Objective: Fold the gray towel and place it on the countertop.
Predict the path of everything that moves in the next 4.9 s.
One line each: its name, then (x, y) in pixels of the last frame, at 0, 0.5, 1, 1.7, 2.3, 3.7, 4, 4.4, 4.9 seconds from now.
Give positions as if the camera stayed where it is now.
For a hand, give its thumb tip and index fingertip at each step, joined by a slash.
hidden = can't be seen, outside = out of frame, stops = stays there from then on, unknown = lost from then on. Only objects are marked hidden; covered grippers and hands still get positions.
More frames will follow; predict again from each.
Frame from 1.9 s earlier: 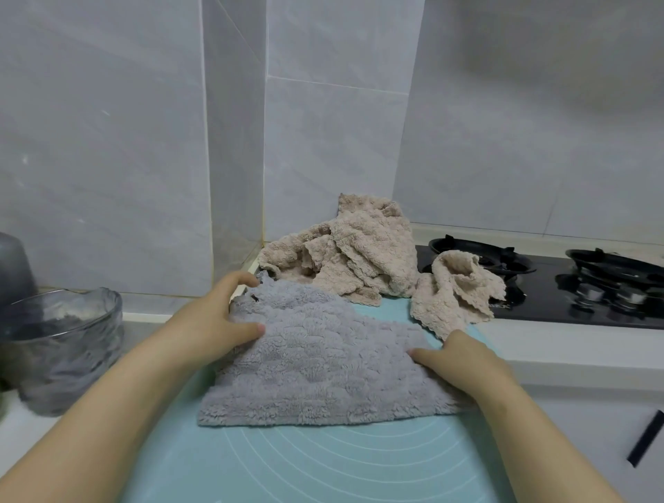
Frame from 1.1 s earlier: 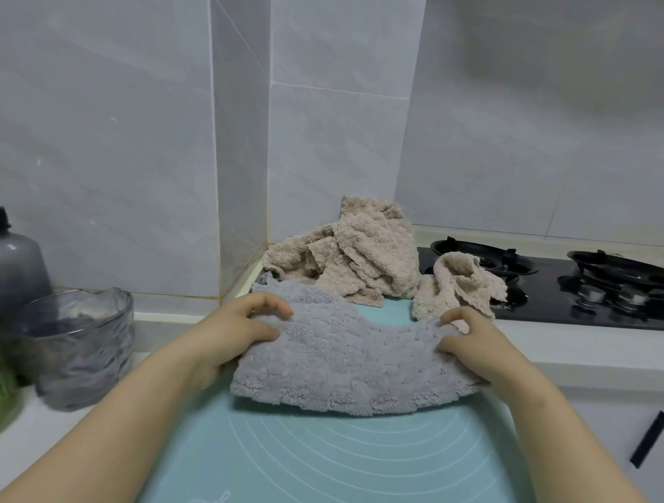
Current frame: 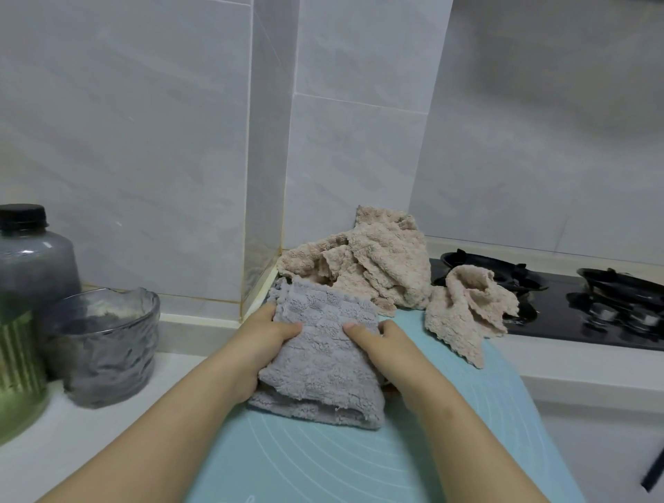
gray towel: (322, 355) (327, 341) (327, 345) (415, 300) outside outside outside outside outside
left hand: (302, 325)/(303, 305) (315, 330)/(316, 307) (321, 367)/(311, 303) (401, 300)/(402, 262) outside outside outside outside outside
right hand: (345, 315)/(363, 329) (342, 314)/(351, 305) (352, 332)/(362, 291) (460, 316)/(446, 288) outside outside outside outside outside

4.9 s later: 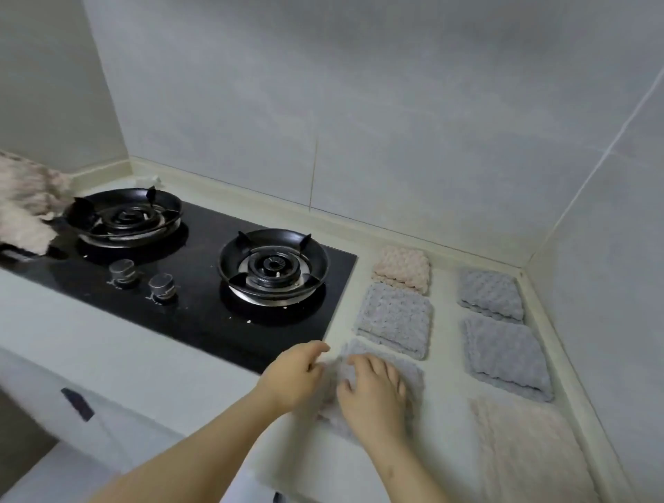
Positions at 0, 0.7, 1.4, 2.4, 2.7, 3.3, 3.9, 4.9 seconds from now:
left hand: (320, 361)/(328, 343) outside outside outside outside outside outside outside
right hand: (346, 384)/(342, 364) outside outside outside outside outside outside outside

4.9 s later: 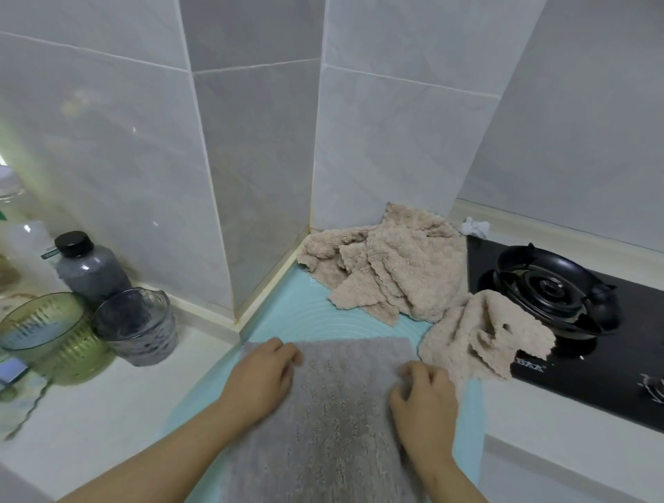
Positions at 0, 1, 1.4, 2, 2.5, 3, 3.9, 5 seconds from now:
gray towel: (332, 420) outside outside (307, 419) (309, 436) (306, 459) (305, 456) (324, 435)
left hand: (292, 355)/(303, 347) (211, 477)/(244, 429) (256, 399)/(266, 379) (259, 336)/(281, 307) (286, 407)/(281, 411) (245, 469)/(248, 468) outside/(211, 492) (254, 351)/(256, 357)
right hand: (396, 388)/(396, 373) outside (406, 495)/(413, 471) (408, 417)/(405, 387) (371, 469)/(400, 452) outside/(401, 494) outside (424, 423)/(420, 429)

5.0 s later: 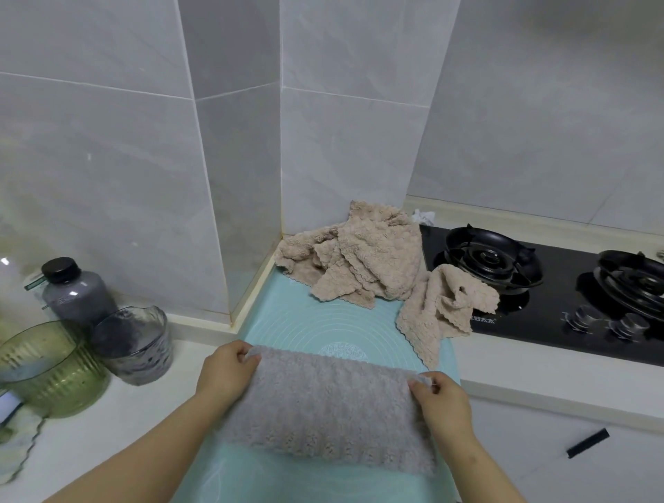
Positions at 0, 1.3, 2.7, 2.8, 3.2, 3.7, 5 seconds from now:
gray towel: (332, 408) (339, 397) (280, 395) (284, 397) (282, 390) (286, 391) outside
left hand: (254, 349)/(256, 355) (265, 371)/(271, 361) (284, 350)/(277, 334) (278, 384)/(273, 328) (259, 374)/(264, 349) (275, 381)/(270, 339) outside
right hand: (413, 380)/(411, 385) (415, 363)/(415, 368) (292, 355)/(282, 362) (298, 356)/(291, 363) (305, 379)/(311, 367) (297, 384)/(315, 384) outside

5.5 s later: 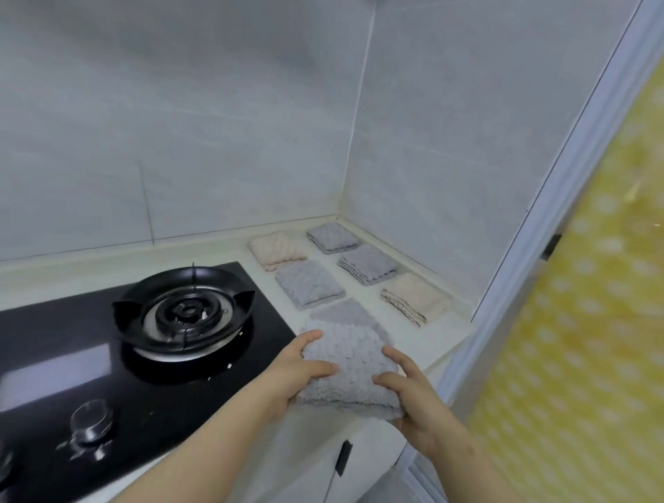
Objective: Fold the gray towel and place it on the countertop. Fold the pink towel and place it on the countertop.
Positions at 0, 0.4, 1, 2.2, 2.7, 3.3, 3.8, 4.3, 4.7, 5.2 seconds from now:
gray towel: (348, 368) (361, 291) (367, 237) (341, 215) (342, 220) (332, 228) (334, 228) (352, 215) hidden hidden
left hand: (339, 362)/(326, 326) (353, 288)/(341, 270) (355, 243)/(344, 231) (325, 228)/(318, 217) (323, 230)/(315, 218) (330, 230)/(317, 230) (328, 234)/(317, 226) (282, 247)/(276, 243) outside unknown
right hand: (370, 380)/(373, 350) (377, 298)/(376, 283) (375, 247)/(369, 236) (346, 223)/(344, 213) (346, 225)/(340, 223) (331, 236)/(327, 226) (334, 233)/(331, 226) (301, 250)/(294, 241) (134, 449)/(109, 447) unknown

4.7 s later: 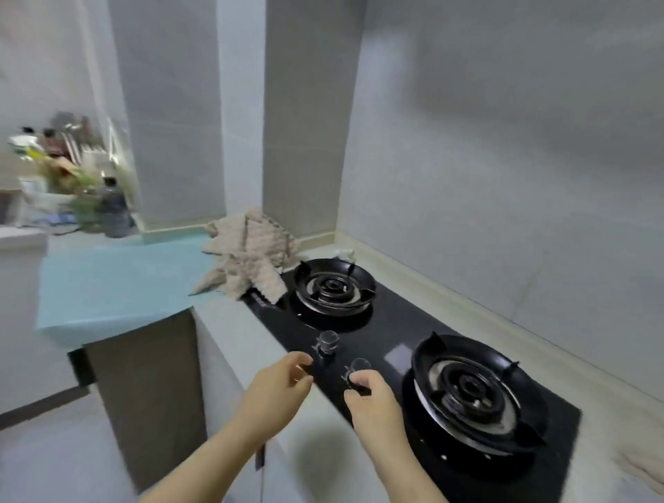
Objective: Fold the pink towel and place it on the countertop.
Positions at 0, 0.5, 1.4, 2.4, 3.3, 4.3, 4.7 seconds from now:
pink towel: (241, 277) (241, 277) (208, 253) (213, 264) (197, 268) (180, 248) (179, 249)
left hand: (309, 371)/(316, 356) (134, 329)/(145, 323) (184, 247)/(192, 238) (166, 256)/(182, 262) (157, 251)/(172, 240) (156, 228)/(160, 223) (155, 226)/(168, 226)
right hand: (350, 389)/(347, 373) (189, 341)/(186, 331) (191, 232)/(184, 228) (172, 265)/(174, 271) (154, 265)/(175, 254) (139, 232)/(146, 221) (133, 235)/(140, 237)

